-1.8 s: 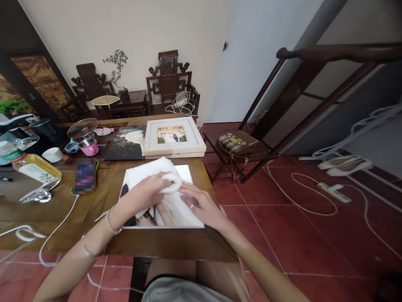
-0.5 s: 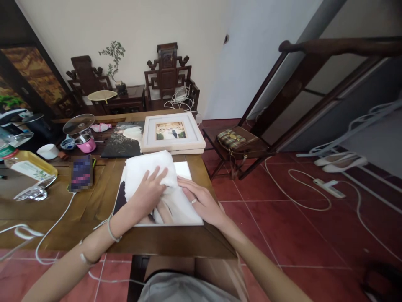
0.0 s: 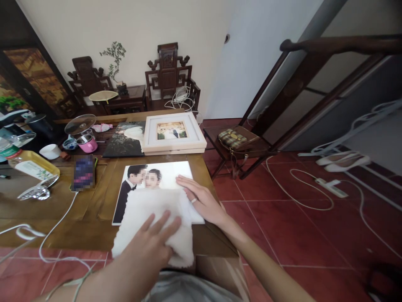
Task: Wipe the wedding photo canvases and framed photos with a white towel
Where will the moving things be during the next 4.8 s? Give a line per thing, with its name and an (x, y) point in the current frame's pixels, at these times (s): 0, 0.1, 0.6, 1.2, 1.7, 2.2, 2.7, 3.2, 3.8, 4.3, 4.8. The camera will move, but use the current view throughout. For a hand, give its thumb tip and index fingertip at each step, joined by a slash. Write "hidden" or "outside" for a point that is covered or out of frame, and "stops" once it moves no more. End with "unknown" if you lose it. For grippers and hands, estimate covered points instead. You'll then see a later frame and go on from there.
white towel: (154, 224) (151, 211) (147, 169) (147, 219) (145, 167) (145, 227) (139, 166) (139, 226) (128, 173) (128, 199) (125, 194)
left hand: (164, 256)/(170, 256) (153, 238)/(169, 240) (147, 187)/(162, 186) (145, 250)/(159, 256) (151, 182)/(161, 180) (162, 260)/(154, 265) (145, 180)/(155, 180) (138, 251)/(145, 266) (131, 186)/(136, 190) (132, 222)/(140, 230) (125, 213)/(130, 216)

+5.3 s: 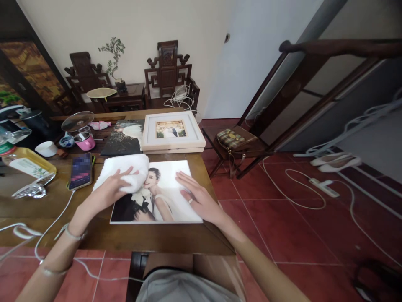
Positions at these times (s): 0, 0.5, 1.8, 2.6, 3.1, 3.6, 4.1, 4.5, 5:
white towel: (123, 174) (114, 216) hidden (121, 234) (135, 169) (141, 217) (147, 175) (150, 178) (150, 196)
left hand: (130, 189)/(130, 195) (111, 243)/(120, 244) unknown

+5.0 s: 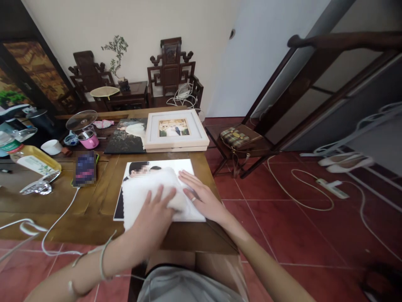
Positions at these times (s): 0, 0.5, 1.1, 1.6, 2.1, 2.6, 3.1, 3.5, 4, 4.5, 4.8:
white towel: (153, 194) (169, 193) (148, 181) (172, 164) (153, 164) (155, 213) (151, 164) (147, 194) (146, 177) (142, 191) (141, 218)
left hand: (169, 217)/(175, 213) (188, 209)/(190, 204) (154, 198)/(166, 195) (174, 175)/(181, 180) (155, 179)/(168, 175) (172, 235)/(175, 235) (155, 182)/(169, 179) (152, 218)/(167, 219) (144, 199)/(163, 199) (140, 215)/(161, 215) (134, 248)/(159, 253)
right hand: (183, 189)/(175, 176) (196, 180)/(190, 164) (183, 190)/(174, 179) stops

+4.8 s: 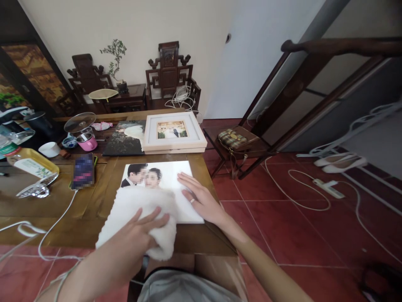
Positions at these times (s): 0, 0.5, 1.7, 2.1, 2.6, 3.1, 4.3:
white towel: (139, 221) (137, 169) (127, 188) (129, 193) (126, 167) (123, 222) (116, 220)
left hand: (133, 251)/(158, 256) (135, 188)/(153, 187) (123, 209)/(137, 214) (122, 212)/(135, 219) (122, 179)/(133, 183) (107, 250)/(124, 257) (103, 238)/(114, 247)

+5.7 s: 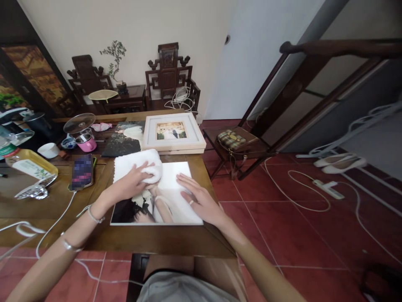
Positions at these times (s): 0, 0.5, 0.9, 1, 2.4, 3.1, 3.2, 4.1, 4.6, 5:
white towel: (138, 168) (142, 226) (146, 172) (146, 167) (151, 228) (118, 183) (113, 194) (88, 205) (86, 204) (126, 196)
wedding portrait canvas with gold stand: (157, 193) (157, 193) (157, 193) (157, 193) (157, 193) (157, 193) (157, 193) (157, 192) (159, 183) (191, 159)
left hand: (142, 183)/(153, 185) (146, 258)/(159, 258) (154, 187)/(163, 185) (157, 184)/(163, 181) (169, 257)/(168, 258) (127, 199)/(134, 197) (120, 216)/(126, 213) (85, 212)/(82, 229) (84, 212)/(81, 232) (146, 234)/(146, 238)
right hand: (181, 192)/(173, 179) (181, 193)/(172, 180) (181, 192)/(173, 179) (181, 192)/(173, 180) (182, 190)/(175, 177) (182, 192)/(175, 179) (181, 195)/(171, 181) (137, 221)/(128, 222) (147, 196)/(129, 190) (202, 183)/(210, 183)

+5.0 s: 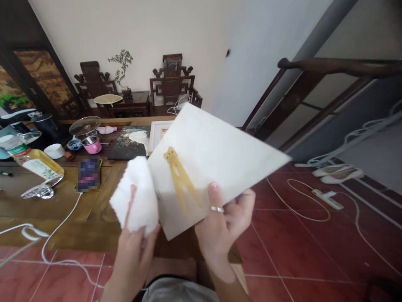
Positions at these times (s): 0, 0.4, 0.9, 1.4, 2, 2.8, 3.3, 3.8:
white towel: (135, 198) (149, 204) (134, 202) (130, 198) (134, 168) (130, 209) (138, 175) (136, 207)
wedding portrait canvas with gold stand: (204, 164) (190, 184) (179, 195) (167, 195) stops
left hand: (155, 236)/(155, 240) (155, 232)/(159, 241) (131, 225)/(135, 237) (147, 223)/(132, 230) (129, 188)/(138, 188) (134, 231)/(143, 234) (149, 190)/(150, 192) (145, 228)/(150, 230)
right hand: (215, 186)/(222, 187) (201, 199)/(216, 190) (207, 212)/(212, 215) (197, 218)/(208, 223) (185, 197)/(183, 181) (184, 197)/(180, 179) (183, 197)/(180, 178) (185, 194)/(181, 179)

